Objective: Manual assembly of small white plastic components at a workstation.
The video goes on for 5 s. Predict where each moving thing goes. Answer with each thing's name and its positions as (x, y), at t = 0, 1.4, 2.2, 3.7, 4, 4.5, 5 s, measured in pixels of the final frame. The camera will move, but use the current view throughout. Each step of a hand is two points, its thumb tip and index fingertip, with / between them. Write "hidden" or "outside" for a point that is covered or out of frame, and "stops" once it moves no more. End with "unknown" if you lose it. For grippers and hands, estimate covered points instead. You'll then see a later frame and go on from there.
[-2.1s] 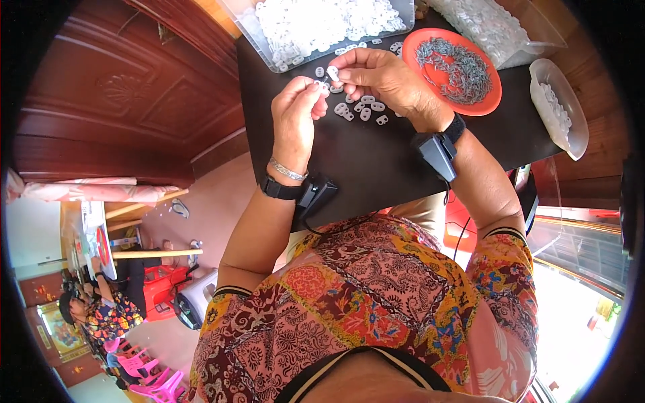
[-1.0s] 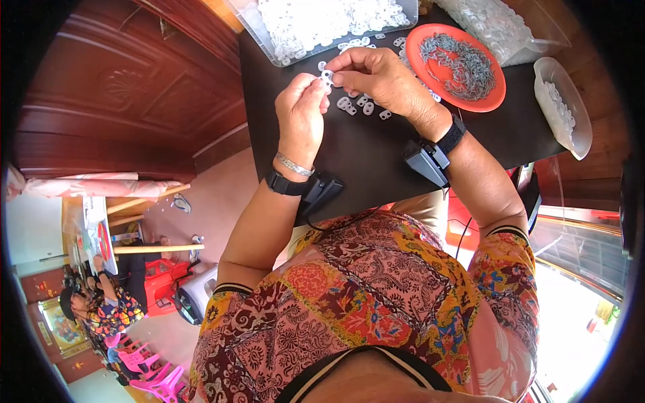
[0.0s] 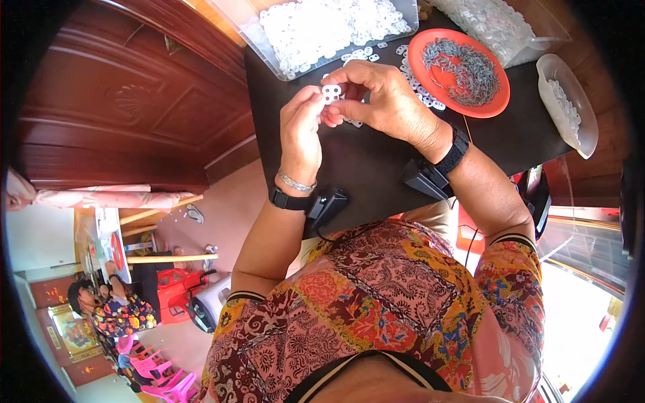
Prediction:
left hand: (316, 92)/(332, 99) (318, 102)/(324, 117) (314, 97)/(323, 111) (311, 94)/(323, 104) (315, 93)/(326, 105) (317, 86)/(325, 100) (318, 88)/(325, 93)
right hand: (336, 107)/(330, 84) (335, 123)/(328, 96) (333, 118)/(326, 93) (334, 108)/(324, 86) (336, 102)/(329, 90) (356, 54)/(351, 40) outside

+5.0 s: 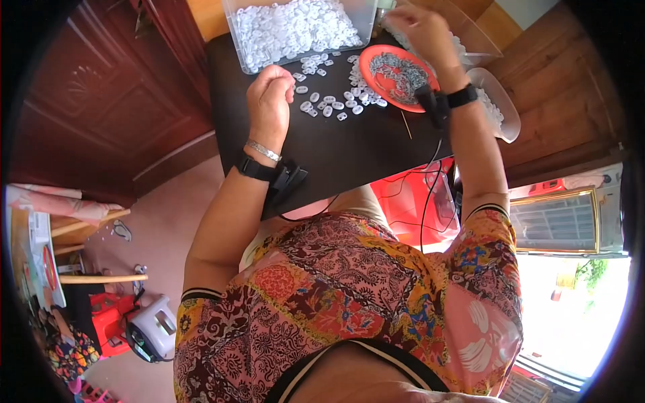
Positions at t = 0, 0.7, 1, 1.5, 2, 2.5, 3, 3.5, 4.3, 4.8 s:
white oval plastic base piece: hidden hidden (302, 77) (308, 84) (315, 86) (315, 88) (306, 80) (305, 82) (307, 86) (295, 80)
small metal spring clip: hidden hidden hidden hidden hidden hidden (355, 58) (313, 70) (309, 83) hidden
left hand: (293, 77)/(298, 82) (295, 74)/(301, 79) (298, 77)/(308, 87) (304, 83)/(308, 93) (309, 83)/(310, 95) (311, 85)/(311, 98) (303, 79)/(305, 88) (305, 82)/(306, 88) (308, 87)/(308, 95) (293, 79)/(296, 84)
right hand: (397, 21)/(401, 15) (319, 67)/(321, 65) (311, 83)/(311, 77) (315, 91)/(315, 81) (391, 69)/(393, 66) (387, 77)/(389, 75) (361, 59)/(354, 56) (319, 66)/(315, 73) (314, 79)/(312, 85) (323, 69)/(318, 68)

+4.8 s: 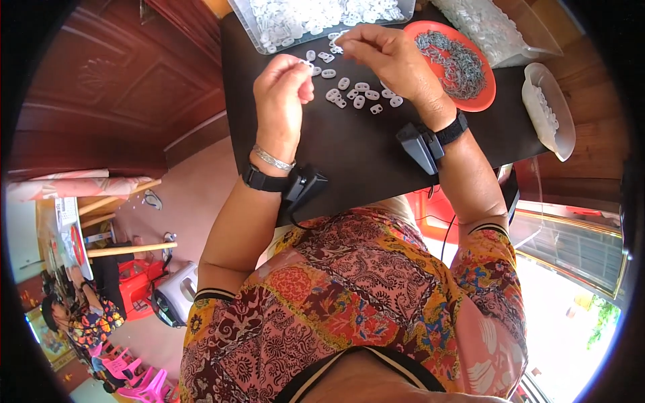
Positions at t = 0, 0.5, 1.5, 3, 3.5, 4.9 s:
white two-hole plastic cover: (344, 84) (337, 78) (319, 65) (326, 57) (325, 55) (314, 65)
right hand: (344, 50)/(338, 48) (343, 83)/(336, 75) (327, 61)/(317, 61) (333, 58)/(322, 53) (334, 55)/(328, 51) (323, 67)/(317, 64)

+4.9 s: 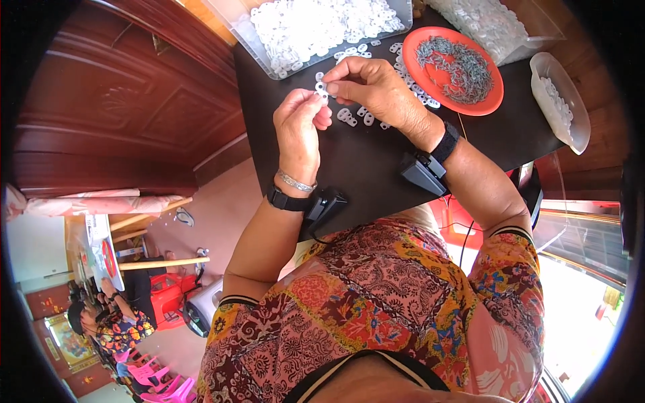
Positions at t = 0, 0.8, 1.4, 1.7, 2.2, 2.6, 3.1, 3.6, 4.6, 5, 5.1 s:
left hand: (317, 94)/(324, 100) (314, 92)/(322, 97) (313, 88)/(326, 97) (305, 87)/(321, 97) (311, 91)/(324, 99) (309, 90)/(325, 104) (310, 92)/(324, 106) (308, 88)/(319, 103) (313, 77)/(315, 80) stops
right hand: (330, 88)/(325, 85) (327, 102)/(323, 84) (327, 109)/(320, 83) (326, 109)/(317, 85) (326, 111)/(318, 90) (326, 111)/(320, 91) (327, 110)/(324, 99) (329, 100)/(322, 86) (402, 63)/(401, 61) (387, 58)/(384, 59) (382, 63)/(378, 62)

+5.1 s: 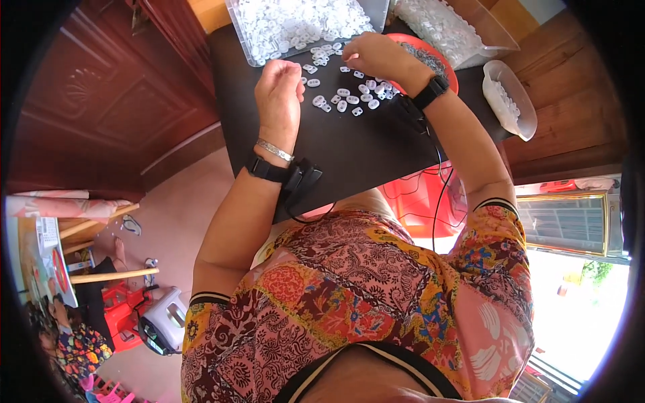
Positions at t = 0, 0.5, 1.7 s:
right hand: (353, 61)/(349, 60) (309, 65)/(306, 62) (361, 34)/(358, 33)

